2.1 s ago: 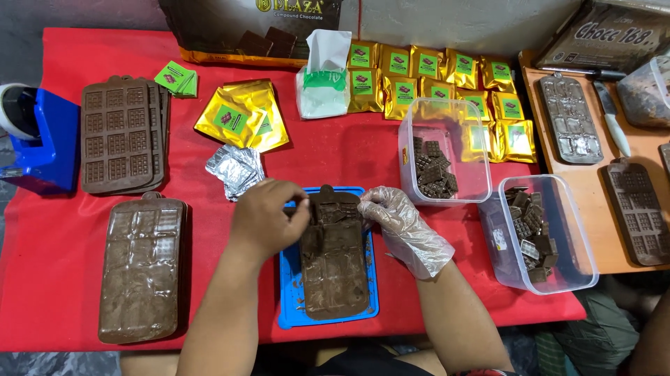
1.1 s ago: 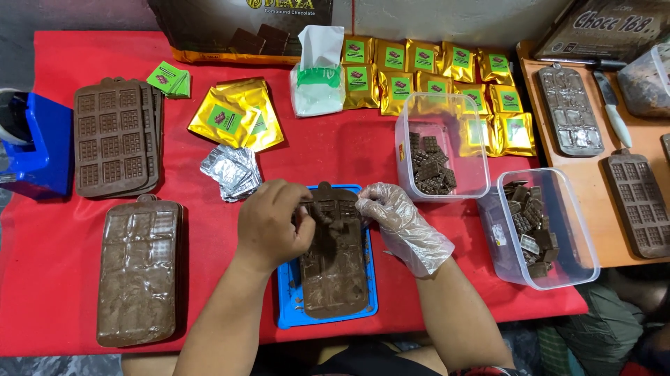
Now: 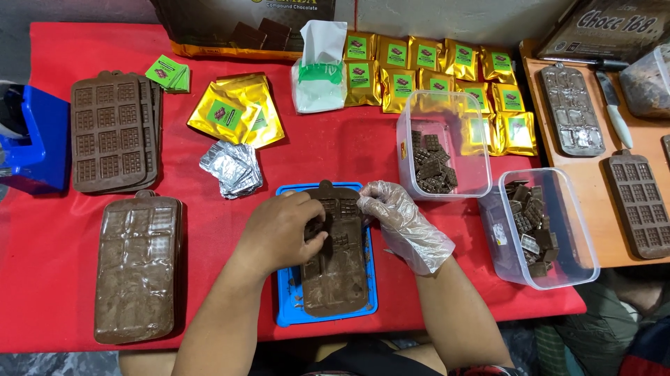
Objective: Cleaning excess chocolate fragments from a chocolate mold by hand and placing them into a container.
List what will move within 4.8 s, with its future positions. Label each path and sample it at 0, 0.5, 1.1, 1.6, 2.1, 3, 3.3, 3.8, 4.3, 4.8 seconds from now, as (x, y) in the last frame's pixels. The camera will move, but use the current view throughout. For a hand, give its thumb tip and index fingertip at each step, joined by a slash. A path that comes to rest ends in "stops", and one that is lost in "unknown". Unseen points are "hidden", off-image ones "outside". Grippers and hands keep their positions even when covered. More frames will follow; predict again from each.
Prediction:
brown silicone chocolate mold: (333, 252) (330, 251) (331, 258) (335, 253) (358, 238) (344, 234) (350, 224) (358, 219) stops
left hand: (322, 238)/(320, 218) (296, 201)/(294, 180) (299, 197)/(305, 186) (302, 197)/(308, 182) (314, 197)/(331, 192) (325, 219)/(332, 188) (328, 210)/(336, 204) (330, 215)/(325, 221) (329, 226)/(331, 224) (324, 211)/(327, 217)
right hand: (356, 200)/(357, 206) (353, 222)/(348, 203) (340, 222)/(337, 196) (344, 218)/(340, 201) (379, 196)/(376, 187) (365, 199)/(358, 188) (368, 192)/(366, 191) (374, 188)/(372, 186) (372, 187)/(369, 185) (362, 192)/(358, 187)

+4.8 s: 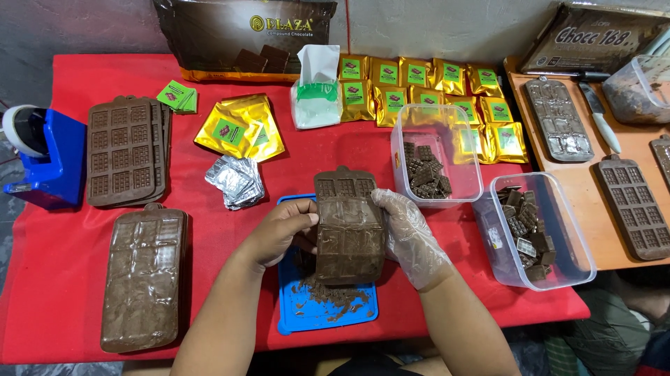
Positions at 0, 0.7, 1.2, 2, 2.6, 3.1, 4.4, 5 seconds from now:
left hand: (319, 217)/(322, 224) (322, 224)/(320, 233) (320, 217)/(320, 225) (325, 229)/(329, 225) (328, 233)/(330, 227) (330, 226)/(331, 228) (326, 230)/(334, 228) (331, 226)/(331, 229)
right hand: (355, 198)/(351, 195) (364, 198)/(363, 194) (361, 199)/(359, 195) (362, 199)/(359, 194) (363, 196)/(362, 195) stops

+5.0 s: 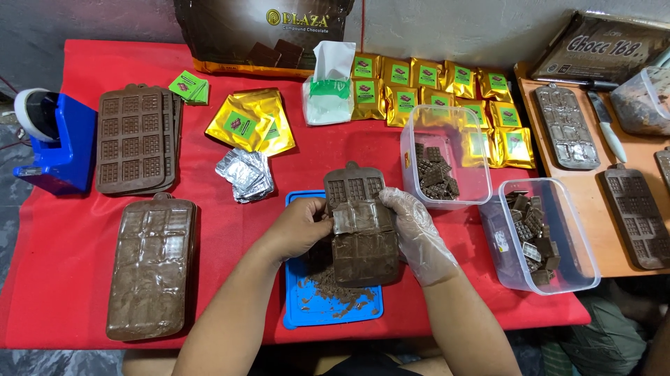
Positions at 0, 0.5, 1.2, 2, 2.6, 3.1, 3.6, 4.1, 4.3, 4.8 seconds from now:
small chocolate piece: (341, 220) (341, 220) (344, 214) (311, 192) (314, 218) hidden hidden hidden hidden hidden
small chocolate piece: hidden hidden hidden (364, 209) (366, 213) (364, 214) (366, 214) (355, 208) (352, 209) (351, 213)
left hand: (341, 223)/(341, 226) (348, 220)/(336, 227) (344, 221)/(324, 194) (321, 198)/(315, 201) (319, 223)/(312, 231) (330, 201)/(315, 178) (355, 205)/(365, 216) (344, 203)/(354, 205) (342, 202)/(350, 200) (341, 207)/(348, 202)
right hand: (378, 195)/(376, 196) (371, 194)/(369, 192) (382, 192)/(380, 190) (387, 192)/(384, 189) (378, 191)/(377, 186) (383, 194)/(381, 190) (377, 192)/(373, 189) (375, 194)/(370, 195) (367, 199)/(365, 198) (364, 204)/(365, 206)

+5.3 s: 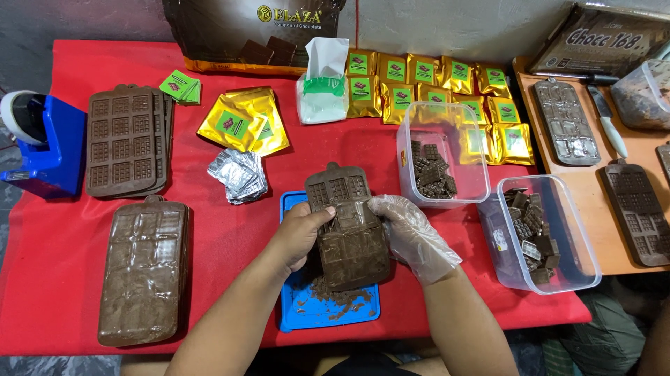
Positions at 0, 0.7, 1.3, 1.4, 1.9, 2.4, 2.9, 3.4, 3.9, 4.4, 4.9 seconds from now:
left hand: (339, 211)/(345, 206) (344, 224)/(347, 205) (347, 221)/(349, 203) (347, 219)/(347, 203) (342, 221)/(310, 172) (342, 219)/(352, 206) (335, 222)/(359, 209) (336, 224)/(354, 216) (336, 224)/(355, 212) (344, 221)/(354, 210) (347, 220)/(348, 202)

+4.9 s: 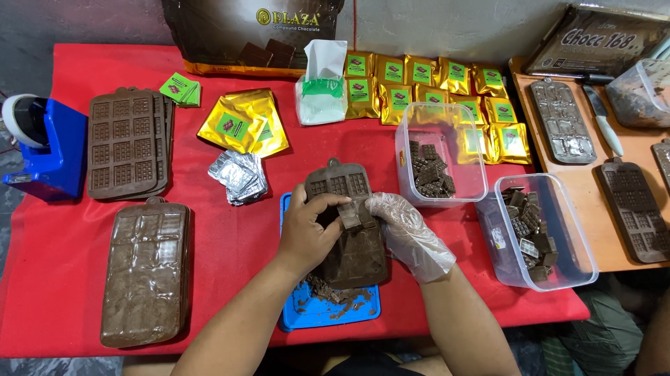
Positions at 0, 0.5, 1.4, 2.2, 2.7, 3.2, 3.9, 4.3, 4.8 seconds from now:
brown silicone chocolate mold: (347, 226) (348, 226) (362, 214) (363, 218) (344, 224) stops
small chocolate piece: (349, 215) (345, 214) (315, 220) hidden hidden hidden hidden hidden hidden
left hand: (346, 218)/(347, 200) (347, 218)/(346, 207) (313, 231)/(308, 234) (327, 209)/(333, 219) (336, 203)/(343, 201) (336, 208)/(342, 199) (339, 212)/(343, 202) (340, 212)/(346, 204) (342, 216)/(348, 207)
right hand: (351, 208)/(351, 201) (356, 206)/(356, 200) (368, 200)/(365, 198) (376, 197)/(367, 192) (363, 199)/(367, 198) (358, 203)/(366, 203) (353, 208)/(367, 209) (361, 209)/(372, 209) (358, 214)/(372, 208)

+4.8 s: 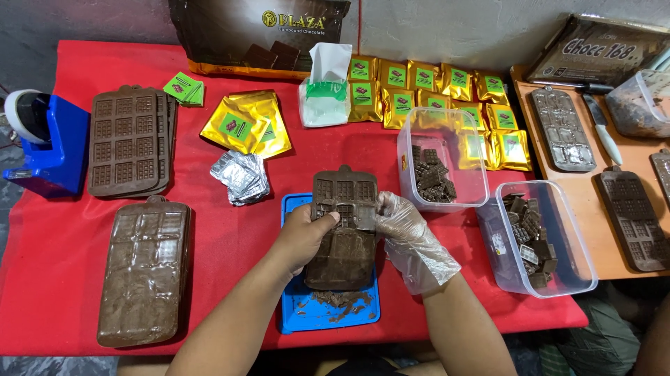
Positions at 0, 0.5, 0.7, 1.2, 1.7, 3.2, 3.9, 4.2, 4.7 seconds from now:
brown silicone chocolate mold: (342, 230) (345, 229) (347, 228) (353, 228) (356, 232) (355, 254) (359, 262) (369, 267) (352, 271)
left hand: (343, 219)/(349, 210) (343, 216)/(347, 208) (342, 220)/(326, 194) (351, 224)/(330, 204) (355, 220)/(356, 215) (346, 308)/(346, 252) (349, 298)/(330, 248) (332, 269)/(346, 272) (320, 262)/(335, 253)
right hand: (358, 217)/(372, 212) (354, 218)/(370, 209) (352, 217)/(364, 207) (350, 218)/(358, 206) (350, 219)/(353, 204) (339, 239)/(350, 217) (339, 248)/(344, 226) (377, 249)/(373, 230) (380, 259)/(378, 248)

